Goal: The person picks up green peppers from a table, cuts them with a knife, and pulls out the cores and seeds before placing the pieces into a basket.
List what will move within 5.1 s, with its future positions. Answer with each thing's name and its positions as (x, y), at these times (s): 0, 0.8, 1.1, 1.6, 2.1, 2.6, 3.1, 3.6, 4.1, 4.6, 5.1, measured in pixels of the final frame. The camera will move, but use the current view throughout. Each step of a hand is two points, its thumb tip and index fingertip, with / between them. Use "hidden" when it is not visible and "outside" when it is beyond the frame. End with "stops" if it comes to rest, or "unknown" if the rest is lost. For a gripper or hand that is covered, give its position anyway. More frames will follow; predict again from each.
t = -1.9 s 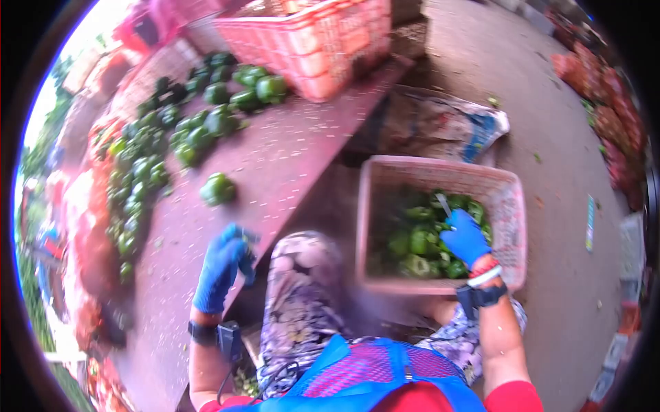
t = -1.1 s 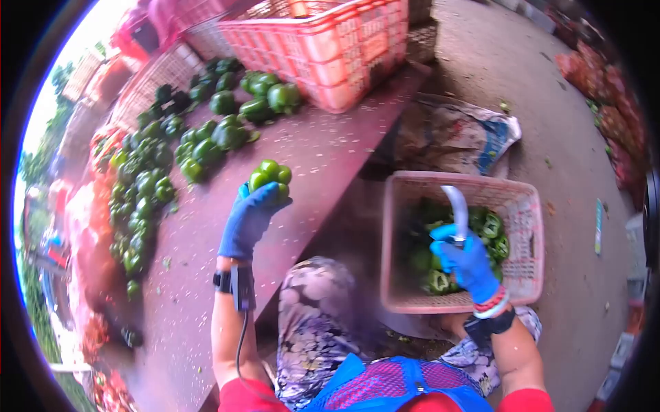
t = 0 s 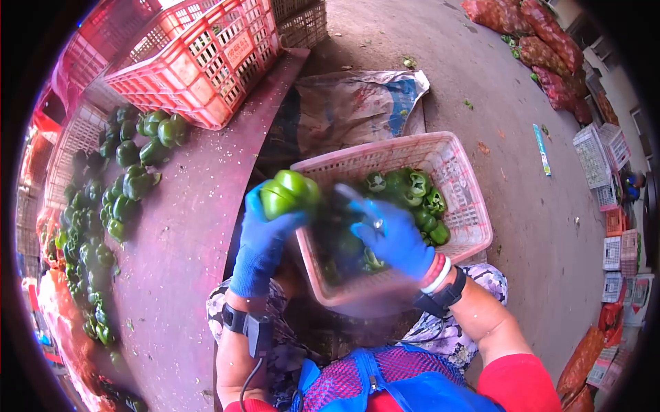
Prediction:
curved knife with wooden handle: (366, 211) (425, 159) (375, 200) (376, 202) (359, 195) (352, 199) (366, 184) (366, 203) (388, 185) (377, 195) (399, 182)
green bell pepper: (289, 196) (313, 204) (346, 200) (356, 224) (347, 225) (345, 202) (336, 194) (348, 221) (352, 210) (356, 216) (188, 258)
left hand: (304, 217)/(280, 183) (307, 223)/(323, 179) (333, 194)/(339, 178) (348, 224)/(334, 209) (329, 174)/(320, 178) (320, 172)/(360, 191) (355, 209)/(349, 202) (352, 230)/(347, 224) (353, 219)/(353, 204) (350, 229)/(352, 210) (209, 260)/(209, 235)
right hand: (356, 232)/(355, 195) (430, 184)/(382, 175) (352, 220)/(350, 198) (361, 239)/(358, 198) (361, 223)/(340, 210) (354, 217)/(351, 187) (350, 191)/(347, 188) (352, 207)/(355, 226) (367, 192)/(359, 188) (365, 197)/(360, 213) (381, 180)/(376, 186)

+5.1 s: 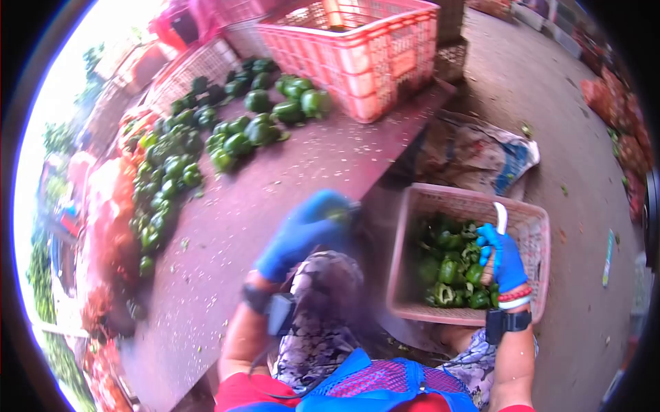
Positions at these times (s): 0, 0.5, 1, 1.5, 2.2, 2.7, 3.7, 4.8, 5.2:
curved knife with wooden handle: (499, 235) (463, 238) (458, 231) (442, 238) hidden hidden (502, 245) (475, 228) (503, 222)
small light green bell pepper: (222, 161) (222, 161) (228, 173) (413, 208) (472, 226) (467, 223) (469, 251) (460, 243) (451, 233)
left hand: (339, 226)/(349, 206) (220, 203)/(206, 191) (233, 174)/(232, 167) (425, 230)/(422, 204) (481, 248)/(467, 217) (477, 245)/(461, 212) (459, 264)/(474, 234) (459, 256)/(466, 238) (456, 239)/(462, 226)
right hand: (488, 227)/(481, 231) (466, 232)/(453, 234) (451, 235)/(447, 240) (434, 252)/(449, 223) (469, 255)/(503, 223) (462, 257)/(494, 223) (474, 270)/(478, 233) (463, 250)/(474, 243) (481, 223)/(489, 225)

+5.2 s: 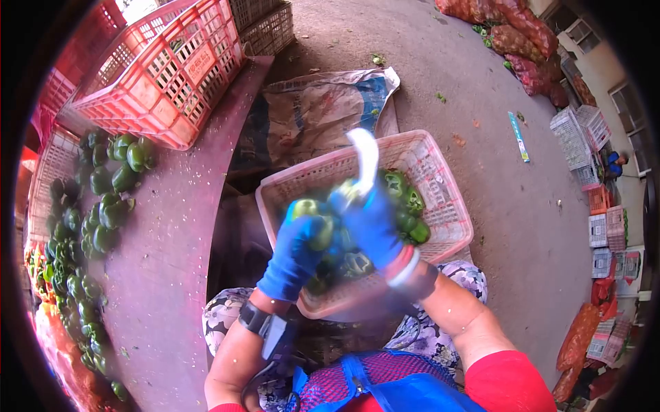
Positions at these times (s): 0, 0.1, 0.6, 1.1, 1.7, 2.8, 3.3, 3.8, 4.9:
curved knife with wooden handle: (367, 177) (387, 162) (338, 186) (348, 198) (330, 198) (321, 212) (329, 224) (362, 188) (417, 151)
small light green bell pepper: (312, 220) (298, 213) (293, 213) hidden hidden hidden hidden hidden hidden
large green bell pepper: (113, 211) (113, 211) (113, 211) (113, 211) (110, 209) (302, 204) (232, 186) (310, 226) (250, 193)
left hand: (318, 227)/(320, 208) (323, 230)/(314, 208) (292, 214)/(309, 215) (179, 386)/(176, 398) (113, 208)/(116, 209) (314, 221)/(286, 203) (229, 201)/(236, 179) (297, 236)/(294, 191) (229, 191)/(251, 174)
right hand: (340, 193)/(352, 189) (363, 169)/(359, 180) (337, 184)/(320, 215) (338, 195)/(335, 204) (325, 211)/(323, 213) (319, 234)/(327, 195) (329, 244)/(332, 208) (340, 230)/(328, 191) (410, 164)/(386, 157)

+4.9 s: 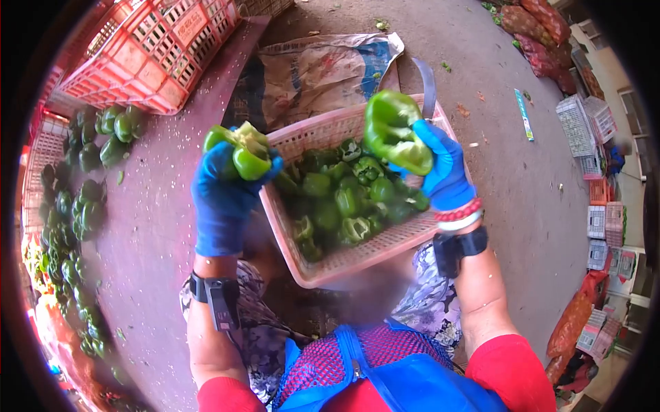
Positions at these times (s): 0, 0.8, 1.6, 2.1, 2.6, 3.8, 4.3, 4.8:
curved knife with wooden handle: (428, 108) (363, 155) (355, 145) (354, 147) (378, 138) (379, 154) (356, 164) (346, 157)
large green bell pepper: (239, 150) (336, 173) (331, 194) (328, 178) (300, 156) (271, 157) (192, 410) hidden
left hand: (217, 150)/(242, 131) (315, 165)/(313, 150) (328, 201)/(315, 183) (314, 184)/(303, 169) (278, 135)/(316, 141) (246, 134)/(302, 142) (188, 364)/(182, 366) (127, 113)/(117, 114)
right hand: (420, 122)/(393, 113) (353, 153)/(339, 148) (345, 200)/(327, 166) (332, 192)/(335, 161) (360, 172)/(365, 156) (377, 172)/(384, 160) (351, 184)/(359, 168) (340, 177)/(351, 160)

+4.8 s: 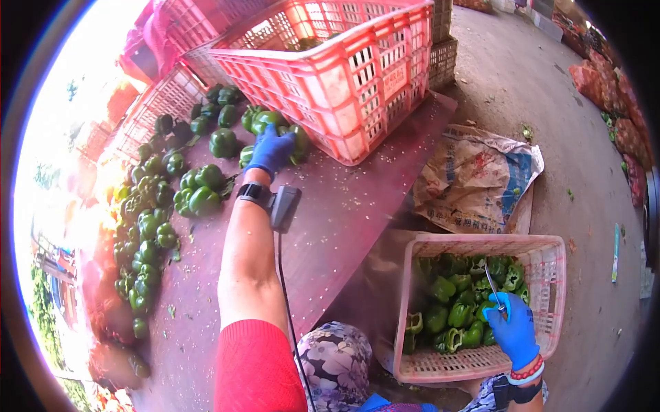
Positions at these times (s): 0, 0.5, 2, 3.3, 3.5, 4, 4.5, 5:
curved knife with wooden handle: (496, 296) (483, 301) (472, 310) (531, 318) (555, 301) (515, 334) (522, 331) (558, 304)
round green bell pepper: (294, 144) (343, 178) (465, 299) (471, 324) (463, 310) (485, 322) (482, 333) (501, 312)
left hand: (291, 131)/(276, 123) (357, 197)/(334, 161) (475, 326)/(459, 286) (456, 326)/(477, 302) (465, 308)/(490, 296) (483, 328)/(480, 307) (494, 350)/(487, 321) (473, 291)/(483, 312)
right hand: (486, 312)/(497, 298) (466, 323)/(470, 305) (469, 324)/(499, 279) (512, 343)/(497, 305) (550, 321)/(521, 291) (482, 361)/(498, 311) (493, 363)/(492, 314) (545, 323)/(524, 294)

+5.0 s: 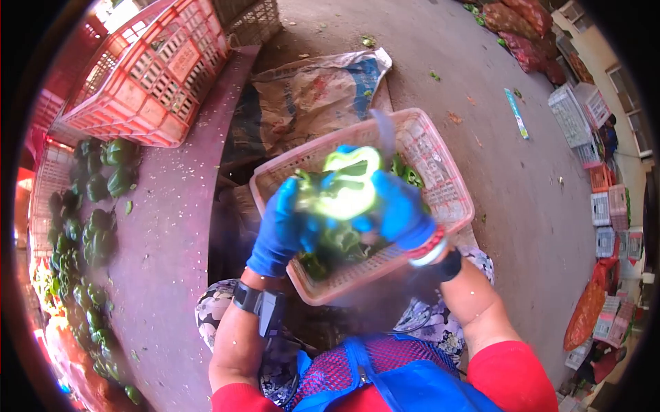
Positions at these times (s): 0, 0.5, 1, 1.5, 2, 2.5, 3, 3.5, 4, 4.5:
curved knife with wooden handle: (388, 149) (367, 160) (320, 201) (348, 181) (316, 207) (336, 197) (326, 225) (373, 172) (348, 178) (332, 187)
round green bell pepper: (335, 190) (295, 214) (301, 210) (312, 209) (312, 212) (313, 215) (307, 240) (170, 366) hidden hidden
left hand: (286, 183)/(318, 198) (287, 207)/(311, 187) (290, 196)/(314, 188) (336, 225)/(324, 198) (331, 231)/(326, 220) (329, 225)/(320, 214) (321, 246)/(311, 241) (180, 371)/(176, 372) (108, 253)/(95, 258) (103, 236)/(102, 238)
right hand: (378, 173)/(342, 159) (339, 186)/(337, 181) (305, 223)/(300, 200) (330, 208)/(330, 191) (312, 228)/(319, 215) (326, 218)/(325, 204) (311, 243)/(308, 231) (352, 174)/(350, 175) (345, 167)/(333, 176) (323, 193)/(320, 203)

